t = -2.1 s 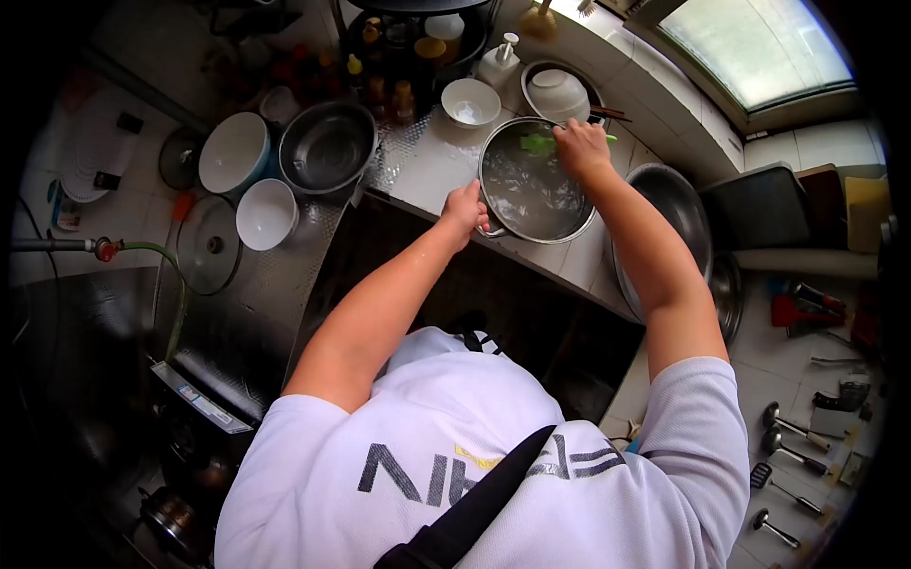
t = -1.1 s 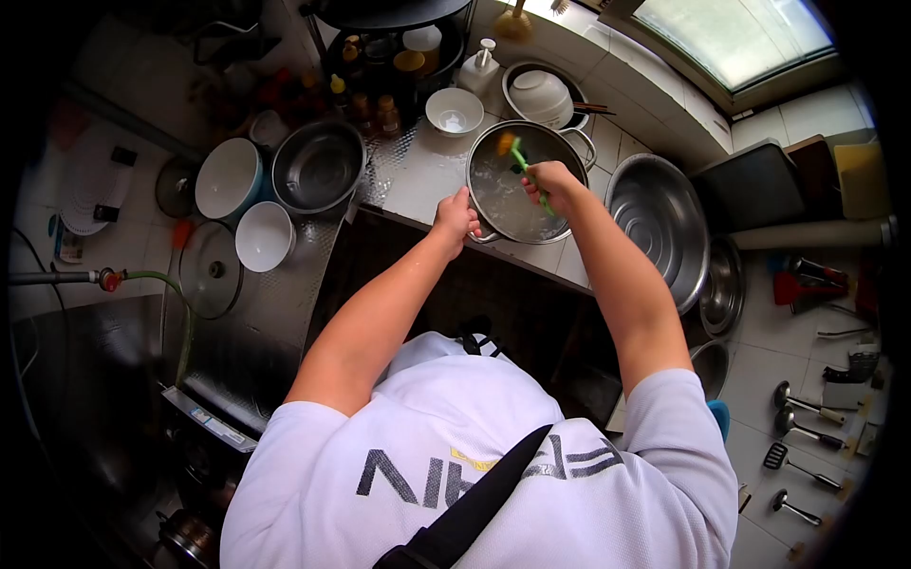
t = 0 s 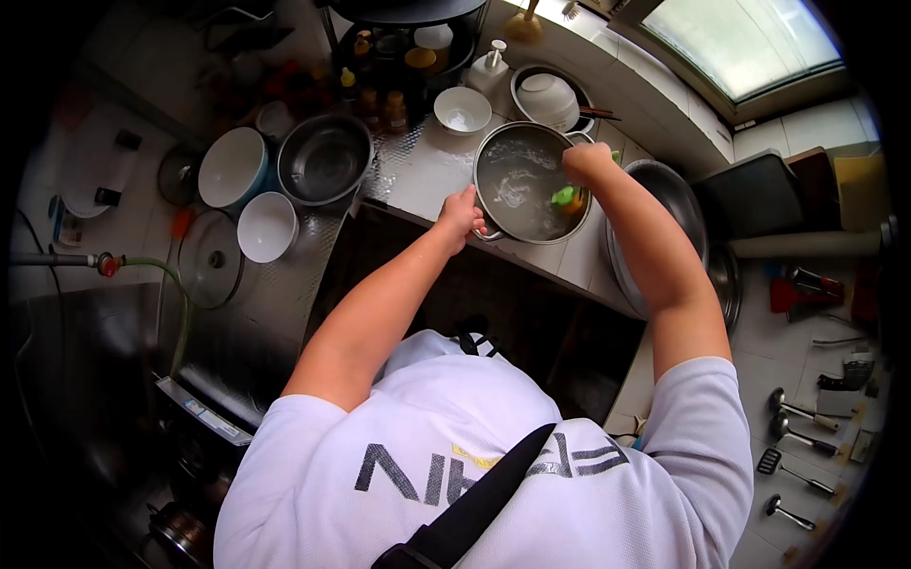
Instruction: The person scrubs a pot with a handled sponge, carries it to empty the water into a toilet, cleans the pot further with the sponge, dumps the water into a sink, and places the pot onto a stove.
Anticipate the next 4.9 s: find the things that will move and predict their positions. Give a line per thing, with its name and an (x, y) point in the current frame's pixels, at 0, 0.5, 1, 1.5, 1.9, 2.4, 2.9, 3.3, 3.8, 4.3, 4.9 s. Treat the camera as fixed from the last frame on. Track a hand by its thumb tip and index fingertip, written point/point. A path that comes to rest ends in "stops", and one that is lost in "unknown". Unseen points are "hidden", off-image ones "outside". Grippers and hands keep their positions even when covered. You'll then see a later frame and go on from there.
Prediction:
green-handled yellow sponge brush: (571, 192) (518, 143) (564, 212) (515, 175) (535, 174) (531, 213) (553, 145) (560, 148) (528, 216) (543, 180) (515, 204)
right hand: (575, 171)/(574, 167) (539, 144)/(532, 139) (580, 204)/(578, 204) (519, 178)/(518, 182) (537, 176)/(530, 173) (549, 211)/(543, 214) (568, 145)/(567, 146) (574, 147)/(575, 149) (544, 208)/(550, 217) (546, 181)/(538, 179) (525, 203)/(523, 207)

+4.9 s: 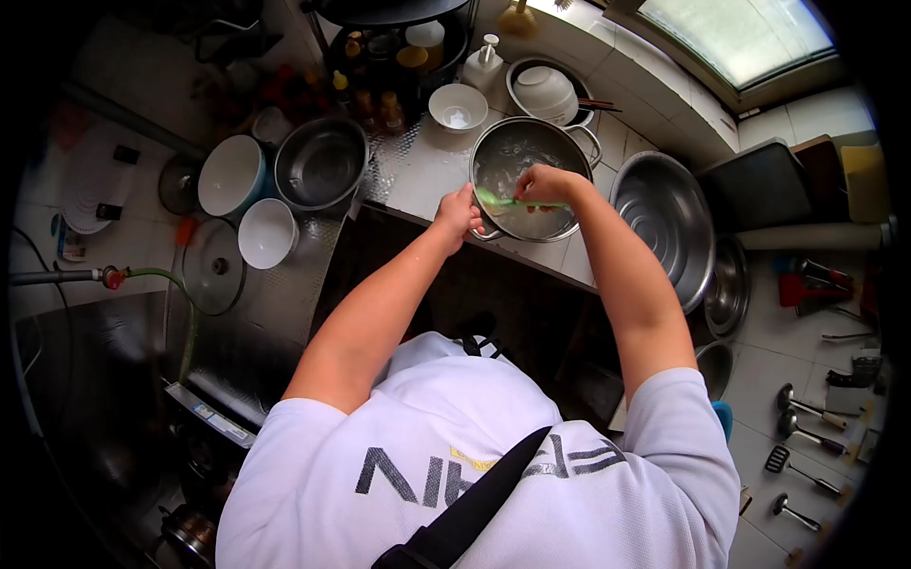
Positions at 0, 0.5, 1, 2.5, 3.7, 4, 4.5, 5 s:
green-handled yellow sponge brush: (514, 202) (553, 166) (502, 154) (525, 166) (514, 151) (515, 151) (557, 213) (506, 181)
right hand: (524, 200)/(522, 204) (559, 160)/(562, 160) (517, 159)/(513, 155) (531, 171)/(525, 172) (523, 153)/(523, 150) (526, 155)/(524, 151) (571, 208)/(571, 205) (507, 179)/(507, 187)

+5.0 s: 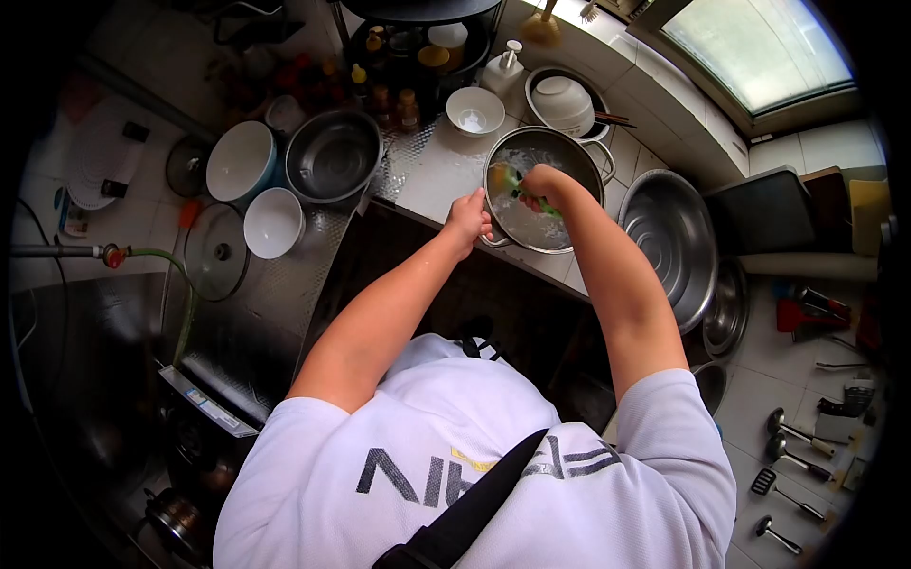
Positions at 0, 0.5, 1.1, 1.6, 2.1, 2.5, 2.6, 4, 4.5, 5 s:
green-handled yellow sponge brush: (518, 189) (540, 182) (550, 226) (525, 165) (572, 186) (530, 225) (518, 214) (567, 199) (519, 221) (523, 170)
right hand: (520, 187)/(519, 195) (538, 181)/(533, 182) (551, 221)/(553, 219) (535, 173)/(539, 174) (568, 180)/(571, 182) (548, 227)/(550, 231) (526, 215)/(526, 224) (568, 191)/(569, 194) (536, 226)/(533, 226) (530, 183)/(529, 185)

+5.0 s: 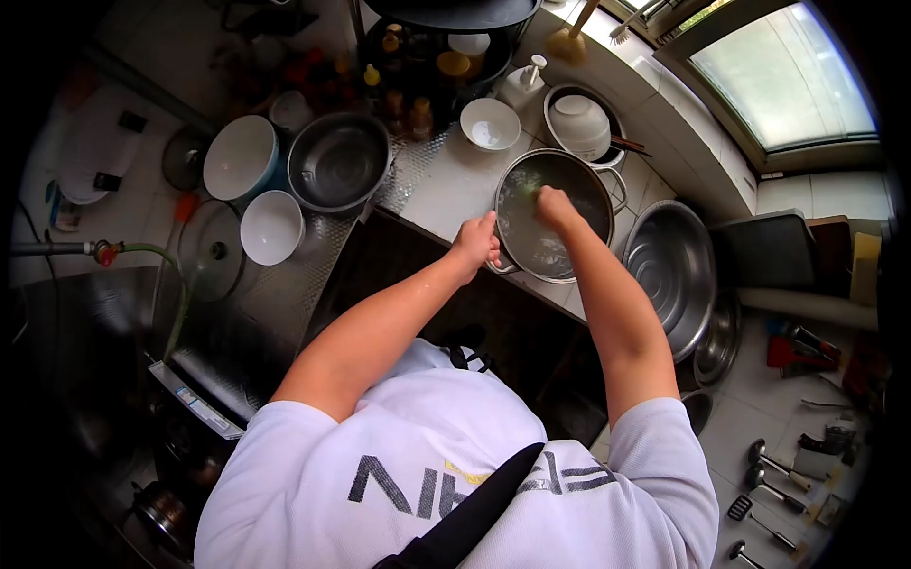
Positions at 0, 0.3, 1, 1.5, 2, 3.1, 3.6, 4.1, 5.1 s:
green-handled yellow sponge brush: (534, 192) (541, 252) (534, 249) (517, 218) (524, 205) (547, 230) (538, 217) (599, 193) (618, 150)
right hand: (540, 206)/(538, 207) (555, 259)/(553, 257) (544, 259)/(546, 256) (527, 239)/(530, 234) (536, 222)/(535, 220) (555, 240)/(554, 237) (553, 232)/(542, 225) (614, 242)/(614, 210) (637, 141)/(611, 136)

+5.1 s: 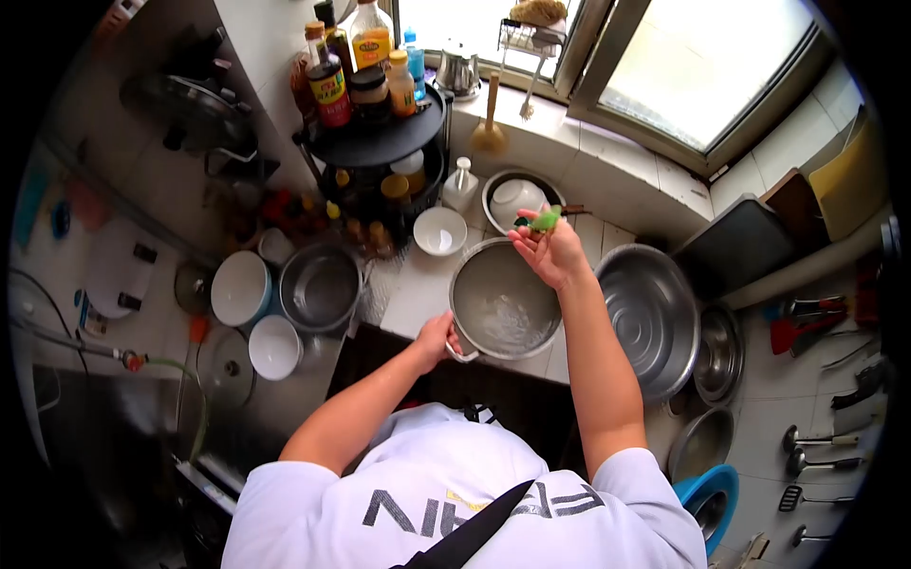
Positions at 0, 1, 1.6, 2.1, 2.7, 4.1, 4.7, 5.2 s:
steel two-handled pot: (505, 299) (498, 287) (512, 294) (505, 314) (522, 387) outside hidden hidden
green-handled yellow sponge brush: (542, 222) (508, 83) (501, 87) (501, 87) (501, 87) hidden hidden hidden
left hand: (449, 310)/(453, 330) (443, 276)/(433, 286) (444, 318)/(445, 339) (425, 314)/(431, 325) (480, 323)/(469, 331) outside unknown
right hand: (545, 211)/(522, 215) (498, 78)/(490, 88) (571, 236)/(577, 237) (557, 293)/(578, 295) (578, 432)/(571, 431) unknown

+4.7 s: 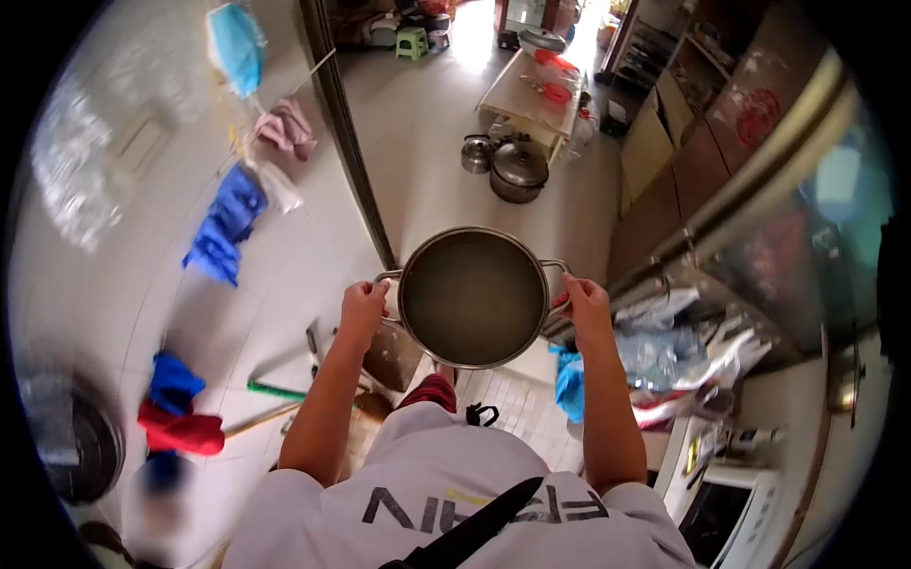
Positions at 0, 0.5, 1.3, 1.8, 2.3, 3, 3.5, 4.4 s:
steel two-handled pot: (473, 297) (456, 101) (358, 51) (282, 65) (208, 106) (116, 208) (80, 299) (83, 429)
left hand: (385, 282)/(385, 296) (398, 115)/(395, 126) (323, 72)/(328, 77) (260, 86)/(265, 90) (200, 125)/(204, 126) (115, 230)/(120, 231) (89, 322)/(88, 321) (93, 437)/(97, 438)
right hand: (567, 274)/(564, 285) (510, 83)/(511, 96) (377, 30)/(381, 35) (292, 43)/(296, 47) (205, 91)/(210, 93) (110, 194)/(115, 195) (71, 286)/(74, 285) (75, 427)/(78, 427)

